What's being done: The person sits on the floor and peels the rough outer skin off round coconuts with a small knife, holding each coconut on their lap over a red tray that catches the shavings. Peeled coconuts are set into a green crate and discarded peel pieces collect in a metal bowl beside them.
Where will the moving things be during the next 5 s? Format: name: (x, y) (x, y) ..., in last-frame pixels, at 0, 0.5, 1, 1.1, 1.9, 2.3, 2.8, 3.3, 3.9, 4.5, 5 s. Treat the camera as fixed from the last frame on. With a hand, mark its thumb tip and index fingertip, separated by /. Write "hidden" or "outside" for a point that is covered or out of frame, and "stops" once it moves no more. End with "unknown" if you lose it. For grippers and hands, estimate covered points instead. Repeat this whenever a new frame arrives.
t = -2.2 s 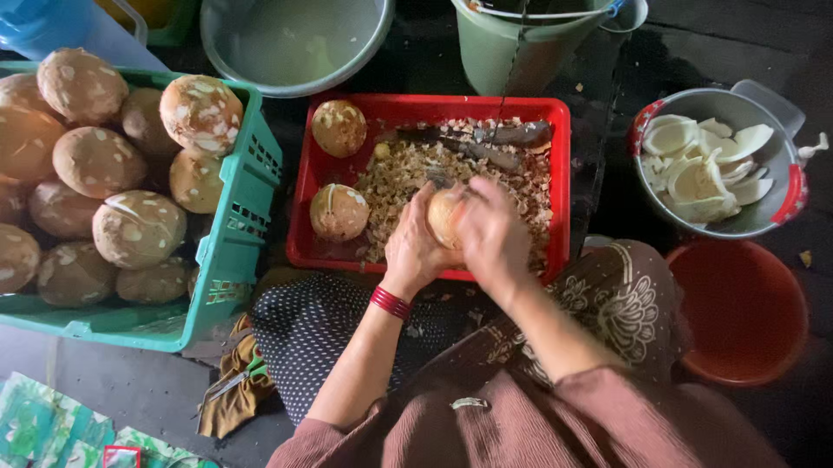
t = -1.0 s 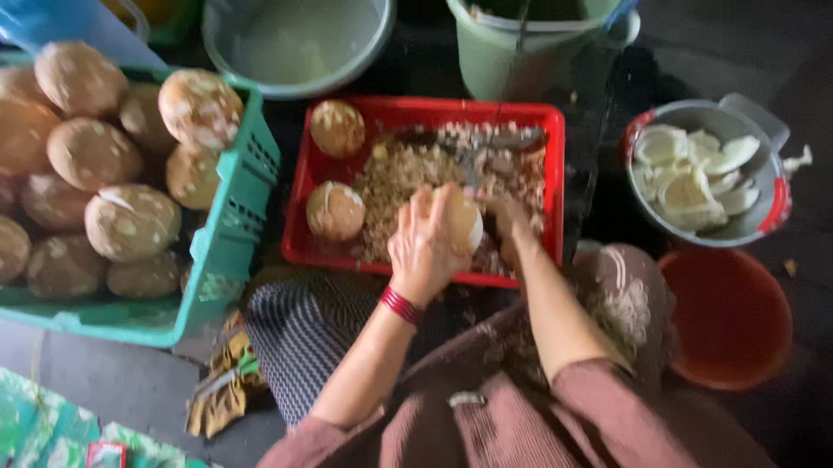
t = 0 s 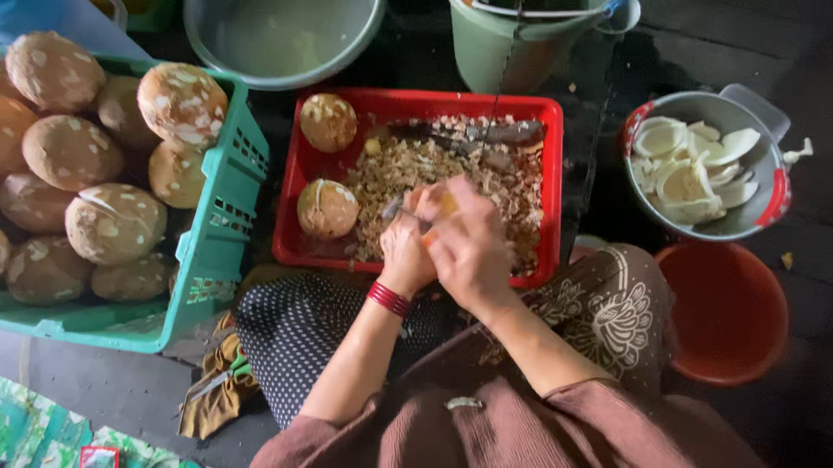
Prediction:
small metal peeling knife: (419, 221) (464, 188) (417, 224) (460, 166) (431, 192) (425, 209) (451, 178) (439, 192) (459, 172) (482, 166) (457, 171)
left hand: (466, 226)/(447, 176) (464, 251)/(435, 176) (460, 223)/(444, 176) (462, 255)/(445, 188) (473, 240)/(442, 178) (468, 247)/(458, 195) (470, 247)/(447, 184) (466, 235)/(439, 179) (470, 253)/(443, 184) (462, 251)/(436, 181) (464, 248)/(446, 185)
right hand: (439, 230)/(437, 210) (460, 215)/(458, 205) (440, 223)/(440, 206) (457, 187)/(450, 185) (459, 209)/(458, 203) (454, 213)/(457, 205) (461, 196)/(462, 206) (459, 195)/(458, 185) (455, 186)/(458, 191) (483, 176)/(468, 175) (460, 184)/(451, 181)

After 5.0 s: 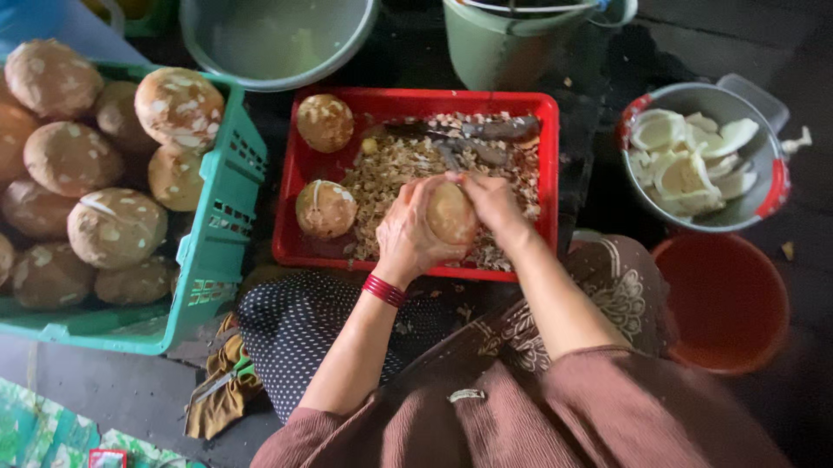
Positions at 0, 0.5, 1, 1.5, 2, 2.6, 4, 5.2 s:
small metal peeling knife: (454, 168) (448, 176) (469, 164) (458, 172) (418, 213) (454, 165) (476, 160) (456, 180)
left hand: (463, 245)/(443, 182) (468, 247)/(437, 181) (466, 255)/(438, 174) (460, 245)/(427, 180) (464, 237)/(445, 175) (463, 257)/(442, 184) (301, 380)/outside (468, 230)/(434, 174)
right hand: (458, 181)/(448, 178) (456, 190)/(451, 191) (467, 184)/(464, 191) (452, 198)/(446, 187) (447, 212)/(445, 205) (457, 175)/(444, 174) (486, 176)/(477, 173) (459, 216)/(453, 203)

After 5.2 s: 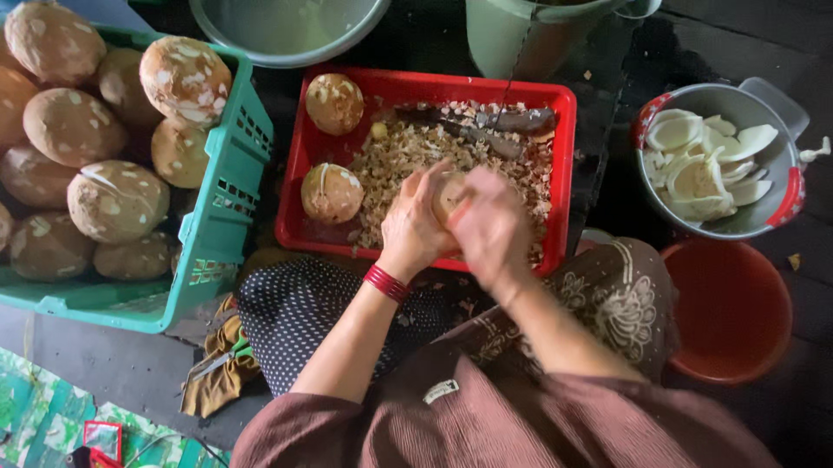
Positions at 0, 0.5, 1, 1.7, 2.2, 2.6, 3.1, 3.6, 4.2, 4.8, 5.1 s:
small metal peeling knife: (466, 172) (424, 195) (463, 151) (491, 145) (441, 175) (426, 184) (458, 162) (476, 164) (430, 189) (481, 152) (459, 167)
left hand: (474, 223)/(444, 163) (469, 217)/(452, 168) (470, 239)/(449, 178) (478, 246)/(450, 182) (469, 228)/(448, 168) (466, 233)/(449, 166) (466, 234)/(445, 171) (461, 251)/(427, 173) (470, 232)/(460, 177) (472, 238)/(447, 167) (472, 245)/(440, 160)
right hand: (466, 208)/(461, 195) (453, 210)/(453, 198) (461, 178)/(456, 180) (492, 170)/(473, 169) (459, 194)/(461, 174) (456, 193)/(457, 188) (462, 187)/(460, 179) (485, 179)/(473, 187) (452, 193)/(455, 179) (488, 174)/(472, 168) (464, 185)/(458, 182)

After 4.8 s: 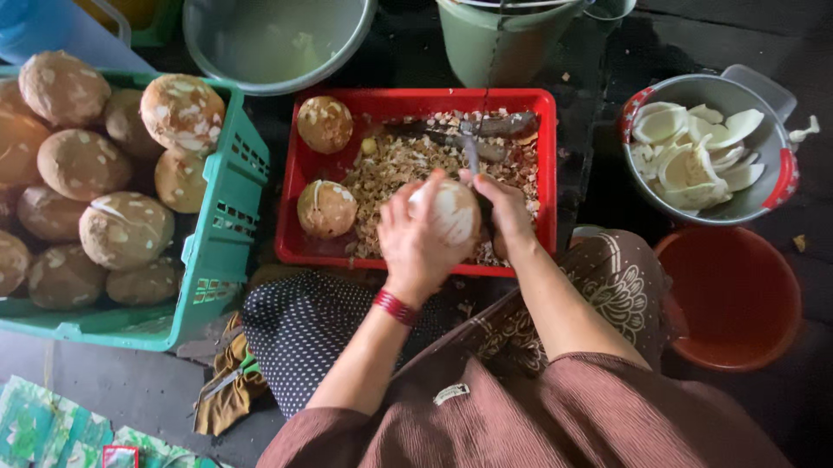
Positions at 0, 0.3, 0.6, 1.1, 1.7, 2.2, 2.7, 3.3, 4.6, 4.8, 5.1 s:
small metal peeling knife: (471, 159) (449, 175) (447, 163) (432, 181) (432, 185) (475, 155) (431, 203) (460, 185) (467, 159) (437, 177) (420, 206)
left hand: (468, 242)/(436, 174) (469, 249)/(430, 169) (466, 247)/(434, 179) (465, 234)/(427, 178) (467, 239)/(423, 172) (448, 243)/(437, 177) (459, 221)/(439, 168) (472, 244)/(440, 181) (466, 241)/(441, 180) (467, 236)/(436, 174) (470, 233)/(449, 185)
right hand: (479, 179)/(464, 175) (455, 191)/(450, 189) (449, 182)/(450, 189) (452, 193)/(453, 177) (459, 195)/(457, 178) (476, 179)/(472, 178) (447, 206)/(445, 186) (463, 196)/(461, 192) (465, 184)/(455, 194) (459, 192)/(460, 192) (446, 212)/(449, 198)

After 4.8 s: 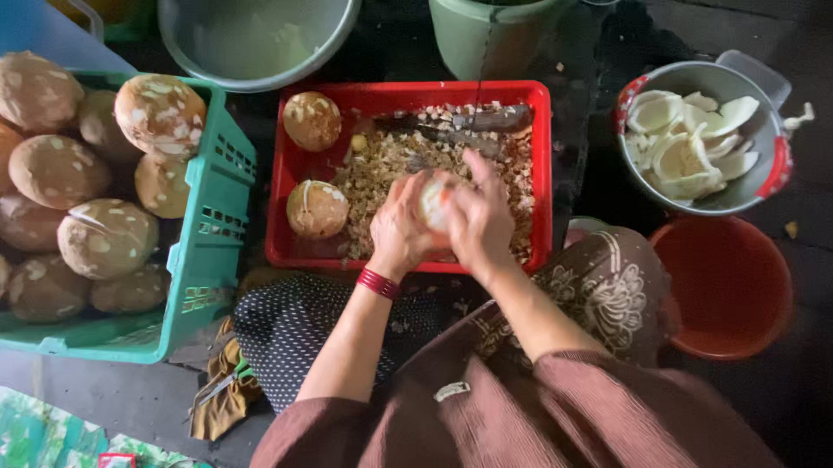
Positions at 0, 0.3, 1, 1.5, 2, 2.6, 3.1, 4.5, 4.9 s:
small metal peeling knife: (429, 174) (413, 204) (447, 165) (467, 150) (466, 156) (466, 161) (415, 205) (449, 153) (446, 157)
left hand: (462, 233)/(428, 171) (464, 231)/(442, 181) (466, 236)/(424, 175) (460, 245)/(435, 172) (463, 227)/(432, 185) (462, 239)/(428, 180) (455, 211)/(431, 162) (463, 231)/(429, 173) (466, 235)/(437, 173)
right hand: (452, 189)/(454, 189) (440, 210)/(442, 195) (450, 174)/(453, 174) (464, 172)/(463, 168) (479, 175)/(468, 172) (467, 179)/(456, 179) (435, 213)/(434, 194) (451, 179)/(436, 182) (448, 180)/(432, 180)

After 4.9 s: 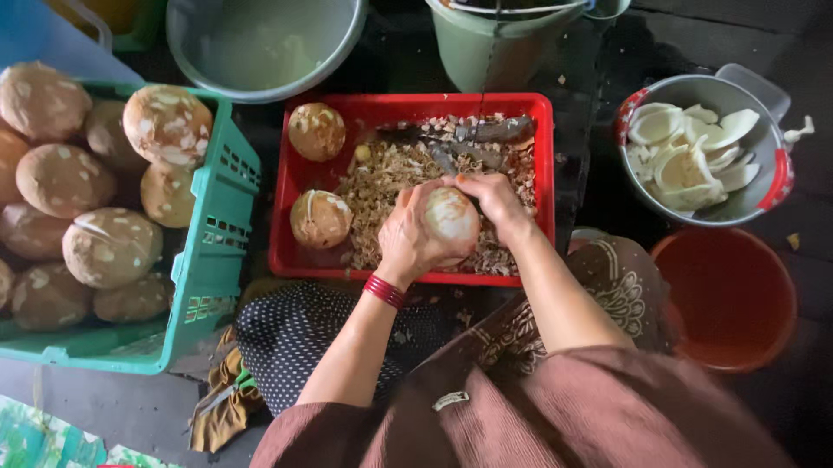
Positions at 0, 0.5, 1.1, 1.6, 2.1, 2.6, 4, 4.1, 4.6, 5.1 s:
small metal peeling knife: (449, 168) (446, 168) (449, 173) (471, 163) (414, 225) (446, 181) (443, 192) (457, 172) (452, 166) (454, 179)
left hand: (469, 245)/(440, 184) (473, 254)/(434, 187) (468, 254)/(442, 190) (473, 253)/(429, 181) (458, 225)/(440, 182) (473, 246)/(439, 188) (464, 243)/(437, 183) (473, 261)/(445, 190) (471, 243)/(438, 190) (457, 262)/(452, 193)
right hand: (451, 190)/(435, 190) (456, 188)/(455, 189) (455, 194)/(457, 188) (470, 193)/(464, 186) (445, 228)/(443, 206) (459, 194)/(454, 188) (458, 211)/(457, 195) (462, 196)/(454, 209) (455, 184)/(444, 186) (465, 170)/(454, 179)

